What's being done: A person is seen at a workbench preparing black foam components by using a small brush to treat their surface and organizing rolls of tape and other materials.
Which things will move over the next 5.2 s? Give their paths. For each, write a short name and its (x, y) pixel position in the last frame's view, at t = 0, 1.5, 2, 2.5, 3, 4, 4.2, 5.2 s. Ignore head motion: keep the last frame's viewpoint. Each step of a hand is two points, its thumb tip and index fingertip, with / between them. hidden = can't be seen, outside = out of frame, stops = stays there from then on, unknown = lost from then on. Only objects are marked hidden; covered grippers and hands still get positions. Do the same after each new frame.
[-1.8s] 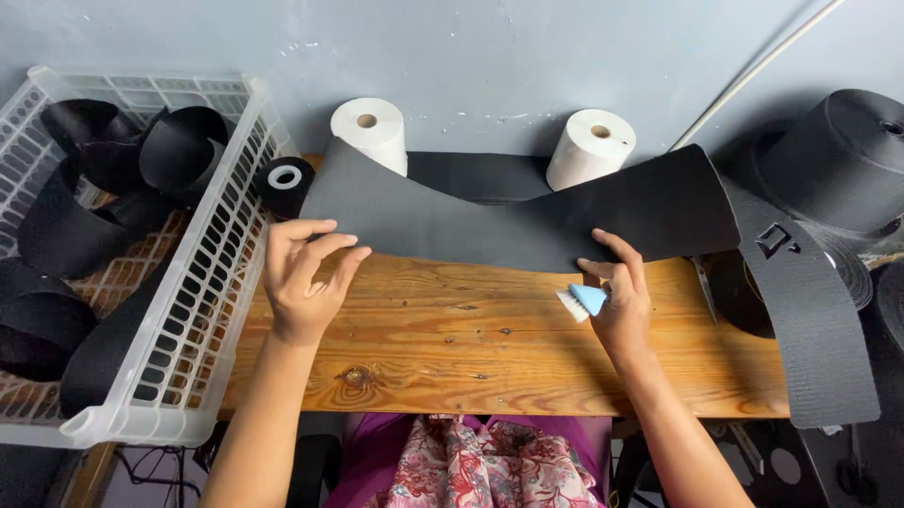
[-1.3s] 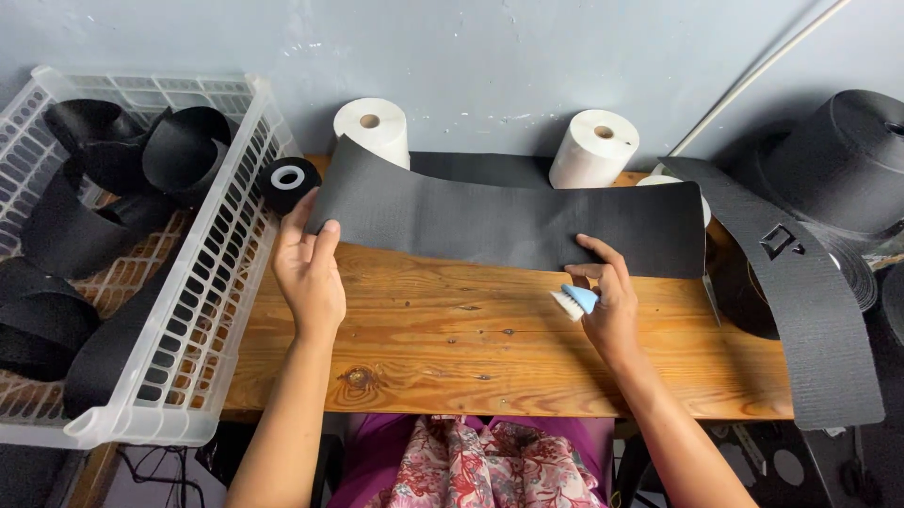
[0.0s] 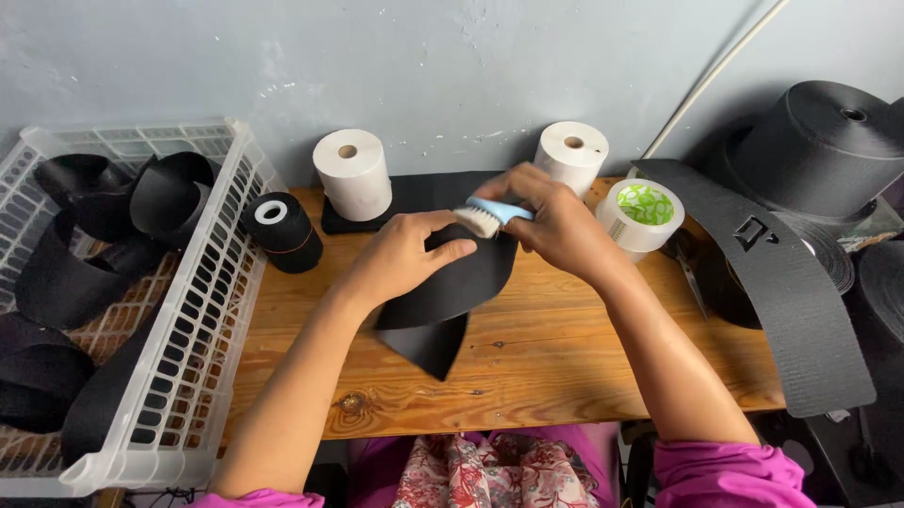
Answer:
black foam strip: (445, 289) (430, 244) (431, 253) (425, 249) (427, 256) (433, 251) (431, 251) (432, 270)
small light blue brush: (497, 214) (435, 285) (428, 354) (411, 353) (439, 377) (450, 345) (501, 215) (522, 191)
left hand: (477, 246)/(468, 221) (422, 198)/(423, 190) (426, 199)/(424, 189) (417, 194)/(416, 185) (424, 197)/(422, 186) (428, 199)/(426, 188) (424, 200)/(423, 188) (440, 215)/(439, 205)
right hand: (498, 221)/(483, 200) (438, 297)/(433, 283) (426, 351)/(434, 341) (412, 347)/(418, 337) (438, 372)/(426, 358) (455, 353)/(441, 340) (492, 249)/(493, 209) (519, 201)/(517, 200)

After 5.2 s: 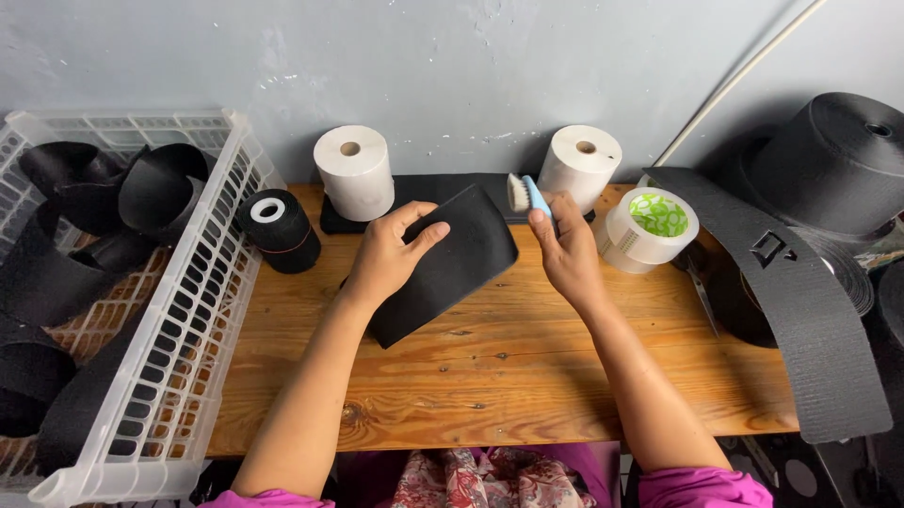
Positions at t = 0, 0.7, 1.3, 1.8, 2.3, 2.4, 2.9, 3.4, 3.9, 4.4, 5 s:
black foam strip: (435, 279) (442, 284) (443, 294) (448, 297) (451, 293) (455, 298) (456, 296) (452, 291) stops
small light blue brush: (533, 199) (541, 193) (502, 228) (507, 225) (525, 212) (492, 229) (503, 219) (510, 214) (516, 210) (519, 208) (494, 224)
left hand: (445, 222)/(444, 211) (454, 231)/(457, 211) (458, 246)/(466, 224) (466, 243)/(473, 221) (466, 243)/(473, 223) (470, 248)/(475, 228) (470, 243)/(476, 225) (464, 237)/(469, 214) (460, 235)/(465, 211) stops
right hand: (529, 209)/(526, 208) (548, 202)/(550, 179) (507, 236)/(505, 210) (509, 235)/(514, 215) (529, 220)/(529, 199) (502, 236)/(500, 213) (511, 227)/(510, 204) (515, 225)/(514, 200) (523, 222)/(522, 199) (524, 220)/(523, 196) (501, 230)/(499, 207)

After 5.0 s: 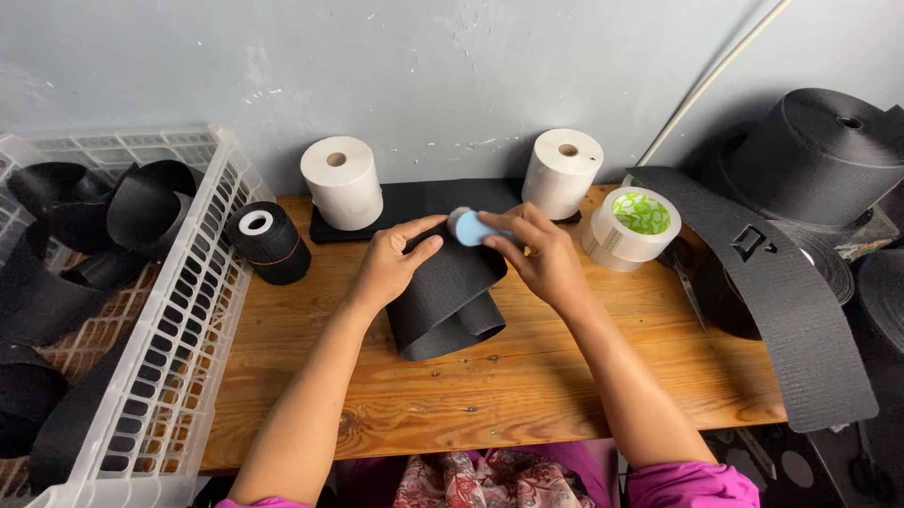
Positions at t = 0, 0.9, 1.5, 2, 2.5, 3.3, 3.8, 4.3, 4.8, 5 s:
black foam strip: (441, 291) (440, 290) (417, 271) (432, 276) (448, 296) (451, 294) (466, 259) (426, 286) (421, 290) (417, 282)
small light blue brush: (477, 229) (483, 227) (522, 225) (509, 220) (485, 226) (500, 215) (594, 172) (487, 225) (477, 246) (469, 280)
left hand: (443, 236)/(448, 213) (439, 233)/(445, 211) (403, 211)/(405, 189) (426, 221)/(428, 200) (449, 239)/(452, 217) (456, 244)/(460, 222) (436, 245)/(441, 230) (433, 241)/(441, 224) (427, 229)/(436, 217) (424, 225)/(432, 213)
right hand: (485, 234)/(482, 211) (492, 230)/(489, 207) (525, 237)/(523, 218) (513, 234)/(522, 219) (496, 233)/(500, 210) (491, 234)/(503, 221) (578, 186)/(591, 191) (486, 236)/(492, 219) (480, 262)/(475, 238) (475, 287)/(467, 269)

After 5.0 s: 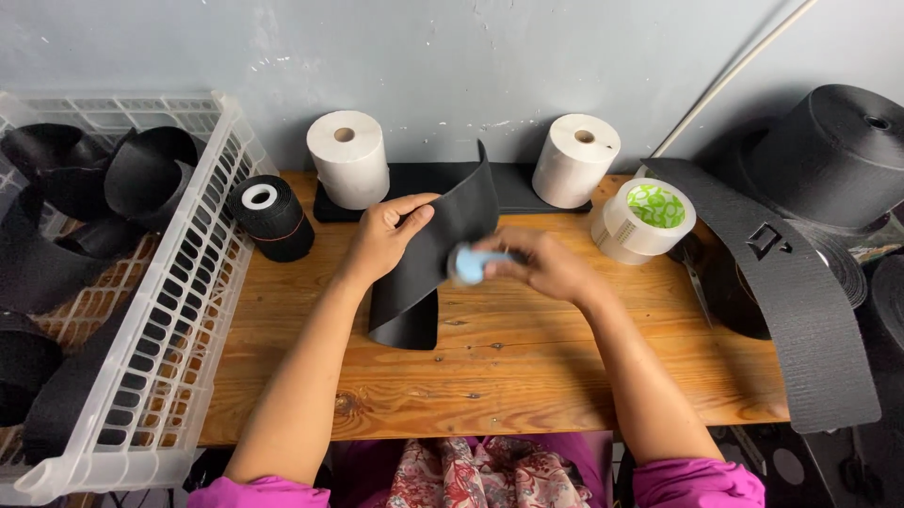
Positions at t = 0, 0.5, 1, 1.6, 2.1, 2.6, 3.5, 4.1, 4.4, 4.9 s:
black foam strip: (424, 264) (453, 294) (482, 252) (482, 252) (485, 265) (481, 284) (496, 287) (491, 294) (494, 283) (530, 268)
small light blue brush: (477, 264) (486, 249) (567, 209) (589, 234) (550, 232) (466, 249) (501, 208) (471, 255) (492, 222) (429, 294)
left hand: (433, 205)/(442, 193) (477, 237)/(489, 218) (423, 252)/(424, 239) (402, 226)/(393, 182) (417, 232)/(414, 208) (434, 234)/(438, 208) (435, 243)/(439, 216) (438, 245)/(441, 220) (439, 238)/(443, 215) (437, 216)/(451, 213)
right hand: (483, 271)/(475, 252) (483, 270)/(484, 204) (569, 223)/(567, 198) (592, 245)/(582, 226) (550, 248)/(551, 213) (484, 258)/(470, 235) (513, 228)/(510, 209) (493, 260)/(482, 244) (505, 237)/(501, 218) (445, 293)/(436, 281)

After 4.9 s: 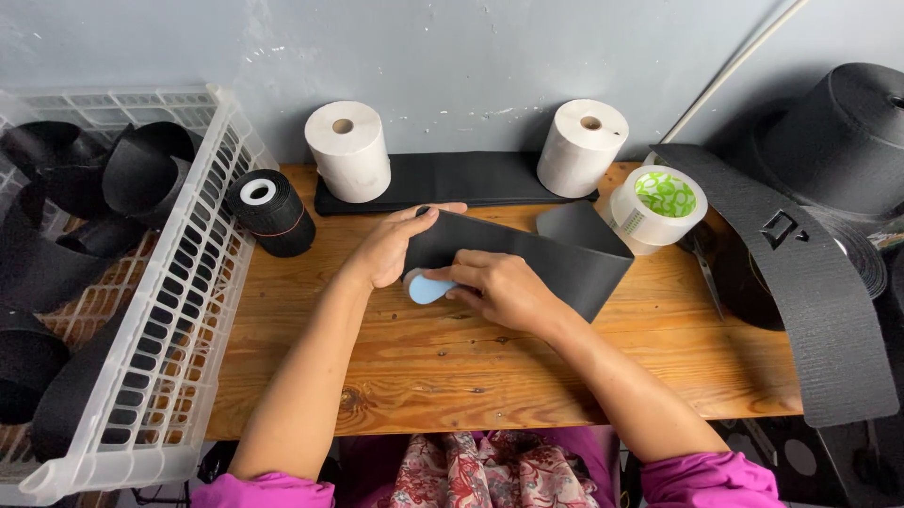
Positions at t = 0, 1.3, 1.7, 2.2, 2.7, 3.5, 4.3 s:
black foam strip: (534, 260) (462, 237) (453, 253) (463, 264) (461, 244) (440, 227) (445, 221)
small light blue brush: (431, 288) (550, 174) (513, 226) (498, 227) (552, 232) (501, 312) (501, 312)
left hand: (437, 208)/(452, 205) (380, 191)/(397, 178) (381, 211)/(394, 190) (451, 242)/(453, 239) (408, 219)/(420, 217) (370, 198)/(373, 194) (345, 198)/(339, 188)
right hand: (447, 288)/(437, 276) (548, 198)/(554, 167) (519, 242)/(524, 228) (506, 236)/(506, 224) (547, 241)/(528, 219) (559, 243)/(576, 216) (546, 231)/(548, 185)

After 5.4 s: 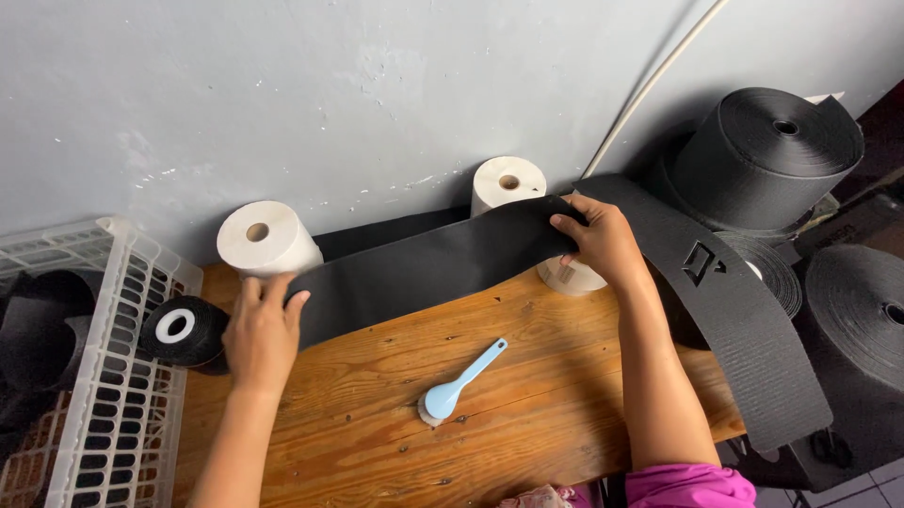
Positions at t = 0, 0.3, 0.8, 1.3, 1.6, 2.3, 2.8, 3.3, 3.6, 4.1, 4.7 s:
black foam strip: (424, 271) (424, 269) (383, 284) (354, 312) (350, 305) (389, 303) (390, 310) stops
small light blue brush: (456, 385) (456, 385) (456, 385) (456, 385) (446, 369) (465, 342) (454, 294) (459, 270) (503, 231) (499, 254) (495, 251)
left hand: (305, 296)/(288, 278) (327, 283)/(331, 276) (476, 271)/(452, 216) (439, 247)/(431, 248) (431, 250)/(427, 252) (424, 246)/(430, 239) (433, 252)/(440, 247) (435, 255)/(448, 258) (430, 253)/(442, 257) (428, 257)/(441, 260) (428, 263)/(441, 264)
right hand: (551, 220)/(546, 211) (545, 216)/(539, 211) (517, 231)/(514, 226) (455, 366)/(458, 343) (458, 364)/(467, 357) (482, 336)/(470, 329) (472, 303)/(462, 293) (484, 273)/(486, 266) (516, 252)/(515, 243) (517, 259)/(519, 249) (483, 270)/(492, 273)

